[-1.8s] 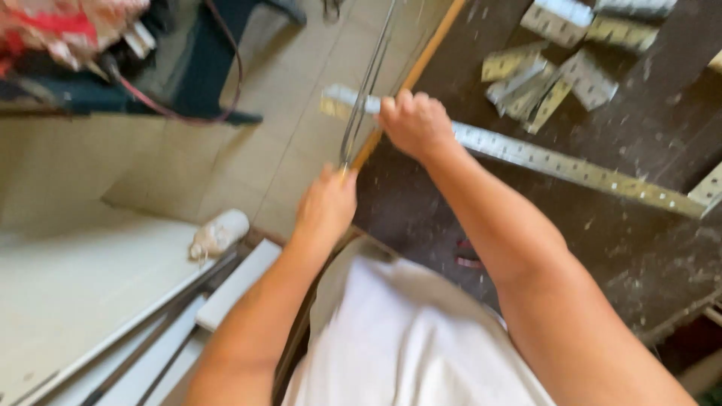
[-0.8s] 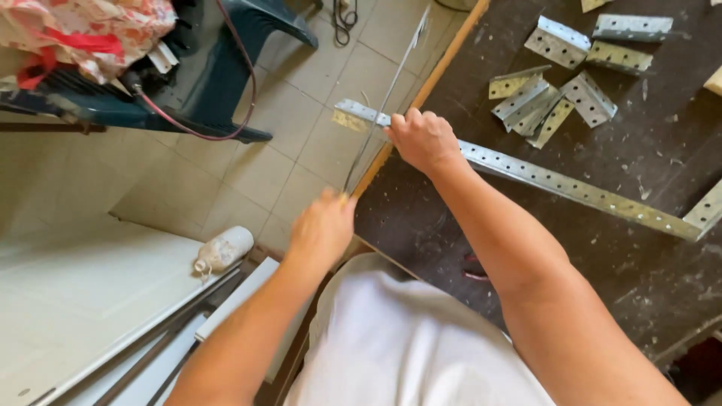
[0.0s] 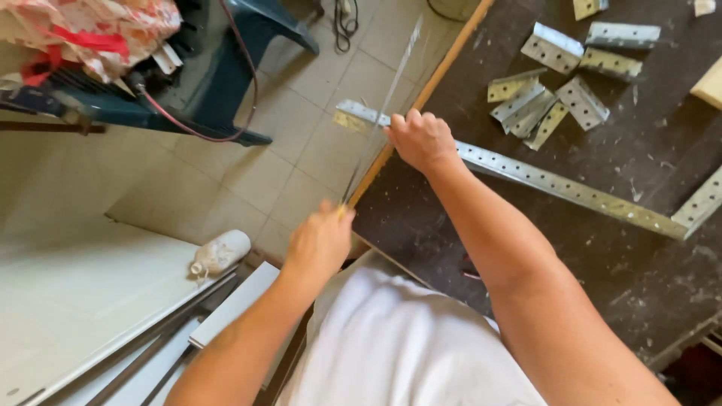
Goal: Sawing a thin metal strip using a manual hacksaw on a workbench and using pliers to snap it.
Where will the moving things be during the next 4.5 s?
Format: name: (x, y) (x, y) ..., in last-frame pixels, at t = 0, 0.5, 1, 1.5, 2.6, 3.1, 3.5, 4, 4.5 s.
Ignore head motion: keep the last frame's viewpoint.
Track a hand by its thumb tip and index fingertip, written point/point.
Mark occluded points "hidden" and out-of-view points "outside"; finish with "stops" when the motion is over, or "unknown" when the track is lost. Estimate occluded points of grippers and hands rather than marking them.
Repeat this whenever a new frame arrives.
hacksaw with yellow handle: (380, 116) (369, 125) (377, 125) (366, 129) (354, 144) (367, 131) (358, 144) (356, 144) (367, 128)
long perforated metal angle strip: (512, 169) (505, 172) (509, 170) (506, 173) (501, 174) (507, 169) (504, 177) (503, 176) (497, 176)
left hand: (354, 215)/(340, 223) (339, 222)/(318, 229) (348, 208)/(330, 215) (341, 225)/(320, 235) (320, 242)/(298, 247) (342, 214)/(322, 219) (337, 240)/(315, 248) (327, 244)/(307, 250) (348, 204)/(329, 209)
right hand: (390, 129)/(403, 131) (385, 132)/(396, 131) (386, 138)/(398, 136) (385, 136)/(395, 137) (386, 133)/(395, 134) (385, 141)/(393, 145) (381, 140)/(391, 142) (381, 136)/(391, 138) (375, 162)/(384, 161)

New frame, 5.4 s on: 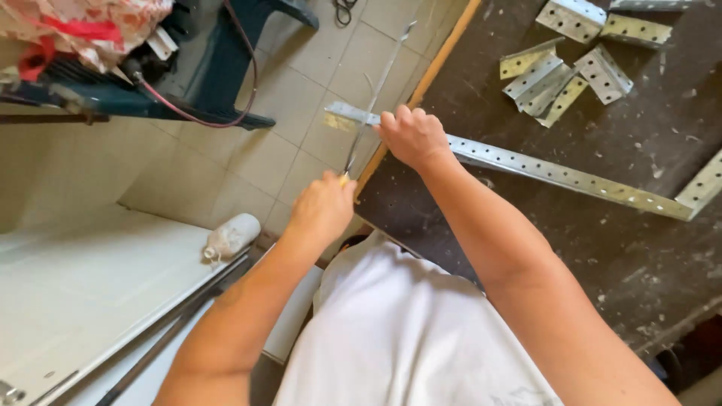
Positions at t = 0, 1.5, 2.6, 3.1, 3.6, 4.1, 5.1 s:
hacksaw with yellow handle: (373, 99) (365, 122) (345, 148) (363, 127) (366, 139) (383, 104) (381, 103)
left hand: (352, 184)/(332, 191) (344, 218)/(335, 223) (314, 248)/(293, 253) (343, 211)/(323, 216) (337, 224)/(316, 228) (362, 179)/(345, 187) (356, 177)/(336, 186)

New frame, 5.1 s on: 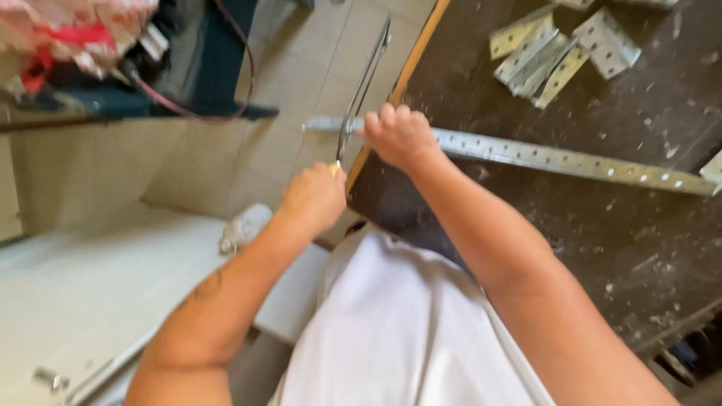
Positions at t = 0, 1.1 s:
hacksaw with yellow handle: (360, 92) (337, 54)
long perforated metal angle strip: (510, 152) (489, 150)
left hand: (340, 173)/(323, 182) (339, 145)/(331, 151)

